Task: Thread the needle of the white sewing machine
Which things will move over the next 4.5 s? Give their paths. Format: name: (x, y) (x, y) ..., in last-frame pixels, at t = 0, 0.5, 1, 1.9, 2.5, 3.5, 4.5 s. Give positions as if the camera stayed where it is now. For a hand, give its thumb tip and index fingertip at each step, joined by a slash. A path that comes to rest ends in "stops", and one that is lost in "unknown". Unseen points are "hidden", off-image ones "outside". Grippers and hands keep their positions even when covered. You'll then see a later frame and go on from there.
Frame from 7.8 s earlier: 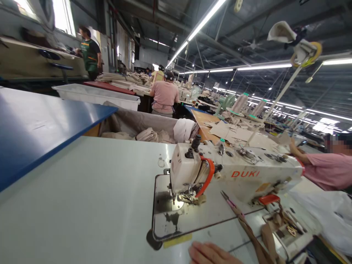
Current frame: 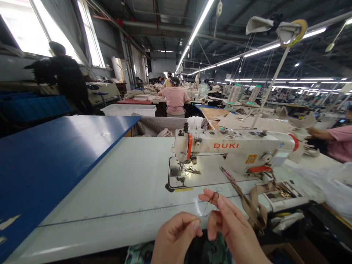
dark sewing thread: (208, 205) (206, 238) (239, 208) (212, 205) (205, 198) (211, 190) (206, 188)
pink-handled thread snips: (228, 175) (228, 175) (228, 175) (228, 175) (228, 175) (227, 174) (209, 208)
left hand: (197, 220)/(198, 231) (185, 203)/(182, 209) (215, 228)/(221, 234) (213, 209)/(211, 211) (205, 197)/(206, 203) (195, 194)/(195, 198) (197, 193)/(197, 197)
right hand: (217, 199)/(204, 196) (210, 243)/(213, 259) (250, 204)/(233, 201) (210, 191)/(216, 216) (206, 189)/(202, 189) (230, 179)/(229, 177) (213, 206)/(206, 219)

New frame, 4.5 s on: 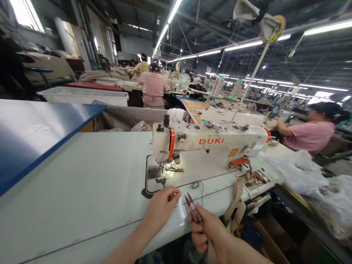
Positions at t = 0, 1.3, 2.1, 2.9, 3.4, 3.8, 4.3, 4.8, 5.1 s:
dark sewing thread: (190, 186) (185, 187) (152, 207) (168, 173) (173, 174) (174, 174) stops
pink-handled thread snips: (193, 209) (213, 173) stops
left hand: (180, 193)/(180, 197) (172, 192)/(172, 194) (161, 192)/(160, 195) (166, 177)/(169, 179) (167, 177)/(172, 181) (168, 177)/(174, 179) (170, 178)/(175, 181) stops
right hand: (197, 204)/(190, 219) (200, 184)/(197, 188) unknown

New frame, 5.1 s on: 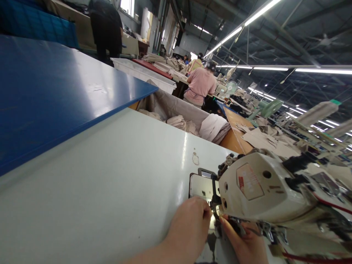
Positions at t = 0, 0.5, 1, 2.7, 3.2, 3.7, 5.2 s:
dark sewing thread: (213, 213) (213, 211) (213, 211) (208, 208) (208, 206) (207, 205) (202, 198)
left hand: (203, 212)/(208, 222) (204, 211)/(209, 221) (204, 212)/(208, 223) (202, 211)/(205, 214) (201, 208)/(205, 212) (199, 205)/(204, 211) (197, 198)/(195, 193)
right hand: (222, 221)/(220, 219) (222, 220)/(220, 221) (224, 222)/(220, 220) (213, 210)/(210, 217) (218, 211)/(214, 219) (213, 208)/(210, 216) (246, 235)/(241, 246)

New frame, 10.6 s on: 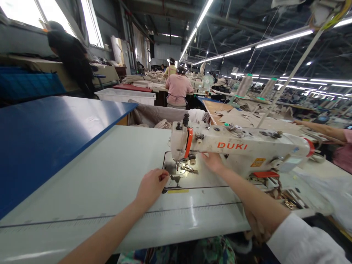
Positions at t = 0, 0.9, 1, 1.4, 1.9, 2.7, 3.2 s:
dark sewing thread: (172, 175) (174, 174) (174, 175) (173, 175) (171, 175) (173, 174) (159, 175)
pink-handled thread snips: hidden (231, 178) (231, 178) (231, 178) (231, 178) (233, 176) (190, 179)
left hand: (166, 176)/(168, 178) (168, 176)/(170, 178) (168, 176)/(170, 178) (168, 176)/(170, 178) (167, 175)/(169, 178) (168, 175)/(170, 178) (147, 176)/(149, 178)
right hand: (201, 153)/(198, 153) (194, 169)/(191, 169) (191, 169)/(190, 166) (193, 166)/(192, 164) (188, 168)/(188, 166) (236, 180)/(236, 181) (193, 183)/(194, 184)

